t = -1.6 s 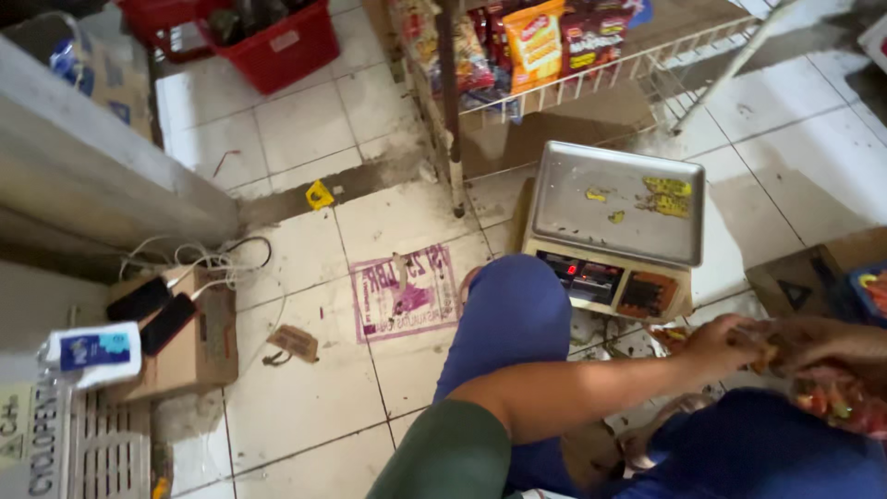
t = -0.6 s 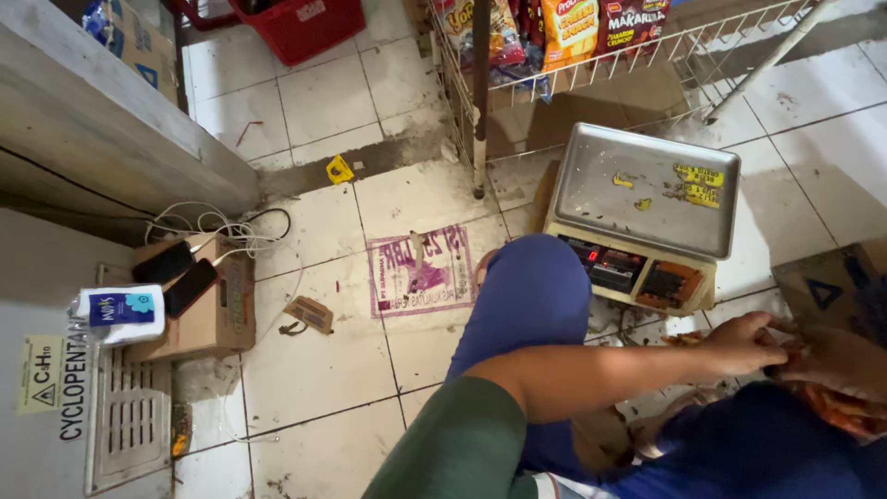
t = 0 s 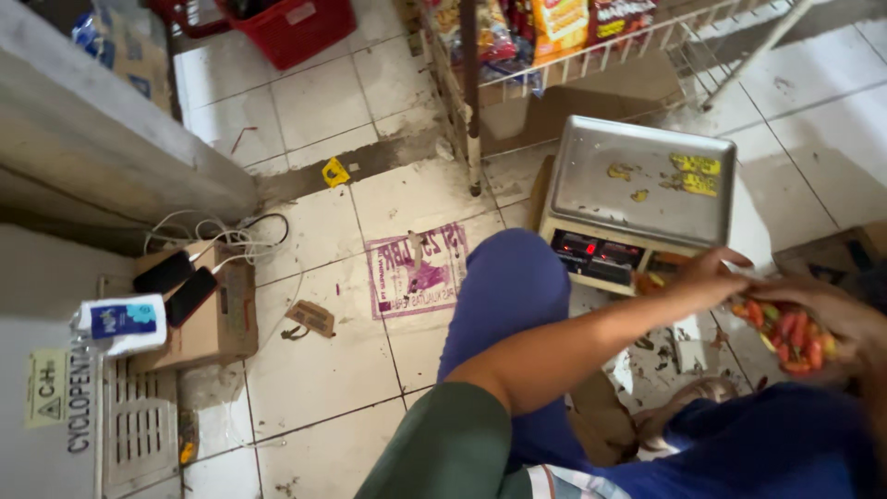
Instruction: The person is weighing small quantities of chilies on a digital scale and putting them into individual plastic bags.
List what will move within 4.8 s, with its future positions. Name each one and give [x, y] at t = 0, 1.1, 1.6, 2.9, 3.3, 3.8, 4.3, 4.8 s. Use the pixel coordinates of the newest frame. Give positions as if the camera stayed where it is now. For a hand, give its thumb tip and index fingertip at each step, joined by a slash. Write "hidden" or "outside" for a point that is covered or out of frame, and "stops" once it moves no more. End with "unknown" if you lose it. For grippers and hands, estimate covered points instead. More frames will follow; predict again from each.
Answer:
fuller clear bag of red chilies: [790, 333] [846, 297] [836, 292] [833, 290] [874, 312] [864, 282] [699, 204] [674, 188]
clear bag with a few chilies: [651, 283] [656, 235] [681, 189] [868, 170] [718, 166] [675, 161] [659, 210] [797, 263]
left hand: [748, 284]/[748, 263] [680, 194]/[675, 184] [678, 177]/[676, 162] [736, 146]/[777, 130] [753, 169]/[746, 161] [715, 167]/[709, 152] [631, 158]/[631, 142] [685, 237]/[699, 230]
right hand: [758, 287]/[750, 303] outside [882, 252]/[886, 249] [870, 252]/[881, 244] outside outside [742, 186]/[741, 179] [691, 256]/[697, 226]

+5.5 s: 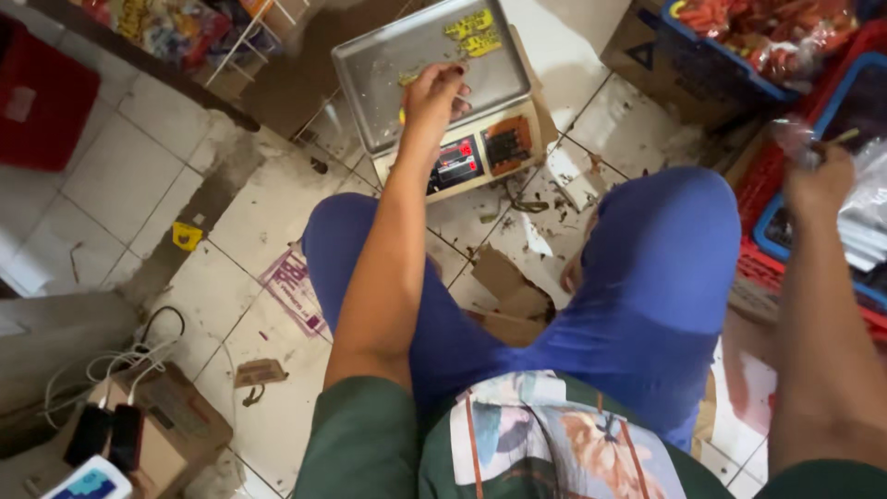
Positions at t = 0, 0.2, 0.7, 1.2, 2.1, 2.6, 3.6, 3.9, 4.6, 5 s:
fuller clear bag of red chilies: [439, 88] [438, 90] [436, 96] [529, 174] [490, 197] [498, 175] [587, 136] [575, 166] [535, 125] [543, 133]
clear bag with a few chilies: [800, 146] [856, 160] stops
left hand: [457, 76]/[463, 73] [444, 86]/[447, 80] [438, 104]/[435, 113] [557, 157]/[552, 118] [526, 170]/[518, 163] [524, 156]/[517, 155] [546, 109]/[556, 99] [559, 137]/[571, 131] [538, 114]/[531, 102] [544, 121]/[542, 100]
right hand: [804, 156]/[828, 134] [730, 122]/[768, 79] [499, 151]/[496, 96] [544, 115]/[538, 127] [523, 175]/[492, 132] [560, 124]/[560, 141] [586, 112]/[579, 101] [584, 129]/[575, 121] [544, 133]/[547, 114] [555, 117]/[555, 111]

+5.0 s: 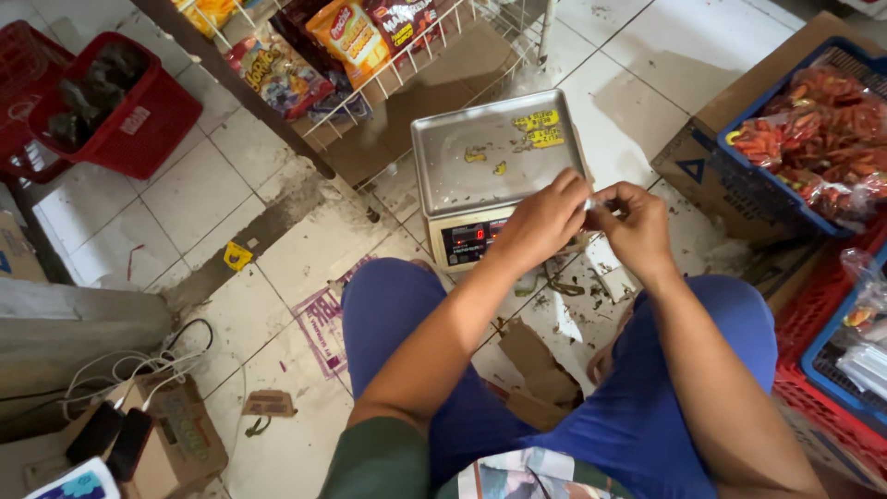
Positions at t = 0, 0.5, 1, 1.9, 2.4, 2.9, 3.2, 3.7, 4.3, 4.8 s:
fuller clear bag of red chilies: [582, 222] [575, 228] [579, 216] [582, 220] [580, 207] [572, 215] [564, 212] [564, 221] [828, 127] [794, 131]
small yellow chili: [732, 137] [732, 137] [732, 137] [732, 137] [732, 137] [732, 137] [732, 137] [732, 137] [732, 137] [711, 126]
left hand: [584, 212]/[586, 194] [583, 199]/[579, 197] [575, 201]/[576, 191] [573, 192]/[583, 177] [554, 180]/[557, 180] [571, 195]/[573, 188] [573, 182]/[567, 172] [585, 187]/[573, 186] [567, 205]/[570, 191] [582, 212]/[582, 198]
right hand: [593, 209]/[593, 203] [588, 210]/[592, 209] [588, 205]/[586, 197] [590, 187]/[600, 187] [578, 207]/[586, 193] [567, 202]/[578, 186] [571, 192]/[566, 183] [595, 161]/[587, 171] [813, 113]/[813, 110] [716, 127]/[720, 118]

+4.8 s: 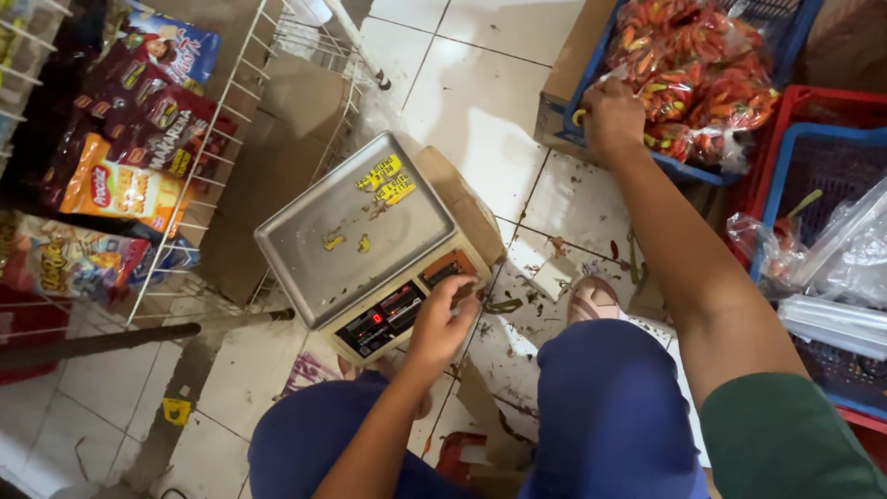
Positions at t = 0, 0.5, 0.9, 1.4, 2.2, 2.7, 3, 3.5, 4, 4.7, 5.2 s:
clear bag with a few chilies: [773, 256] [773, 256] [756, 263] [765, 233] [475, 275] [430, 284] [461, 251] [437, 288] [459, 339] [453, 346] [452, 316]
small yellow chili: [579, 116] [762, 164] [706, 267] hidden hidden hidden hidden [529, 214] [439, 334] [422, 333] hidden
left hand: [477, 299]/[473, 280] [477, 294]/[477, 279] [466, 289]/[465, 275] [436, 300]/[439, 289] [413, 297]/[420, 286] [421, 300]/[422, 296] [417, 297]/[416, 295] [404, 294]/[412, 277] [450, 296]/[453, 290] [443, 288]/[450, 289] [436, 287]/[439, 288]
right hand: [585, 114]/[585, 104] [756, 182]/[758, 151] [778, 230]/[790, 227] [767, 231]/[759, 224] [517, 221]/[508, 214] [572, 186]/[571, 162] [574, 208]/[572, 204] [532, 206]/[528, 199] [454, 313]/[451, 308] [447, 333]/[435, 318] [444, 320]/[425, 303]

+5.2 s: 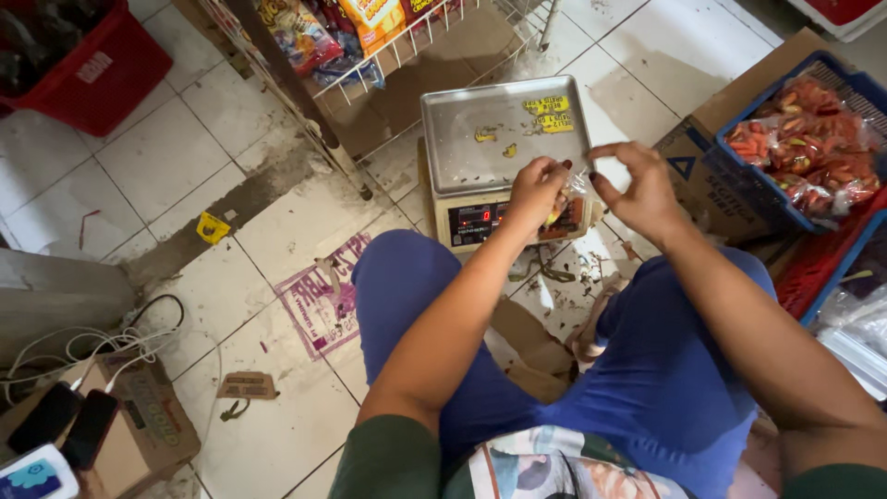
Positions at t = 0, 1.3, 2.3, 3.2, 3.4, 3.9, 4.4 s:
clear bag with a few chilies: [565, 202] [529, 155] [539, 216] [530, 221] [509, 211] [497, 138] [475, 138]
left hand: [566, 173]/[565, 177] [513, 158]/[511, 153] [544, 199]/[539, 194] [533, 204]/[532, 190] [519, 187]/[518, 181] [484, 115]/[491, 119] [464, 116]/[470, 125]
right hand: [592, 178]/[591, 154] [529, 192]/[565, 156] [603, 129]/[604, 134] [599, 163]/[592, 152] [657, 130]/[658, 124] [595, 132]/[595, 143] [578, 120]/[561, 131]

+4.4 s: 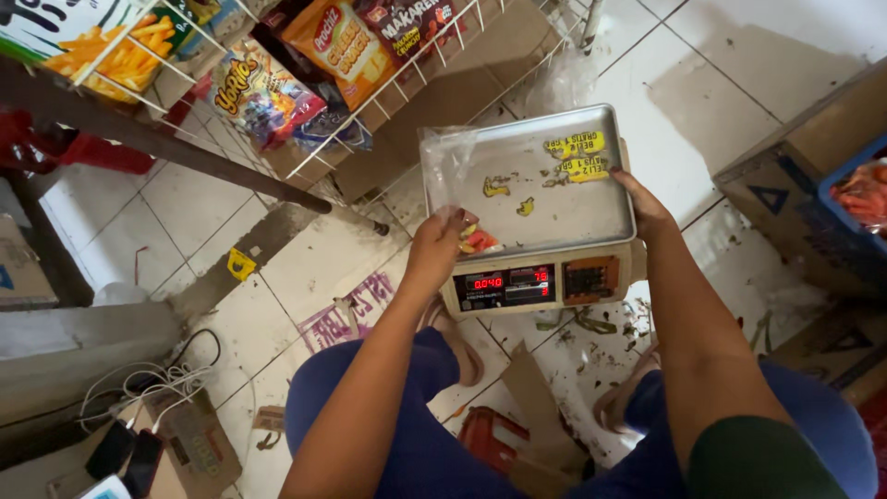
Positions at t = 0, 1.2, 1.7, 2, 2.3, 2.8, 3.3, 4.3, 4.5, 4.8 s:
clear bag with a few chilies: [474, 237] [500, 267] [513, 276] [528, 281] [557, 299] [598, 376] outside [770, 496] outside outside
digital scale with steel tray: [534, 208] [520, 195] [506, 195] [496, 196] stops
left hand: [459, 216]/[469, 220] [486, 269]/[490, 260] [498, 272]/[498, 264] [518, 267]/[520, 259] [551, 283]/[554, 274] [587, 352]/[601, 340] [630, 481]/[647, 489] [792, 479]/[800, 474] outside outside
right hand: [615, 172]/[597, 178] [629, 253]/[609, 245] [657, 224]/[604, 220] [644, 239]/[643, 232] [699, 230]/[702, 208] [800, 482]/[792, 440] outside outside outside outside

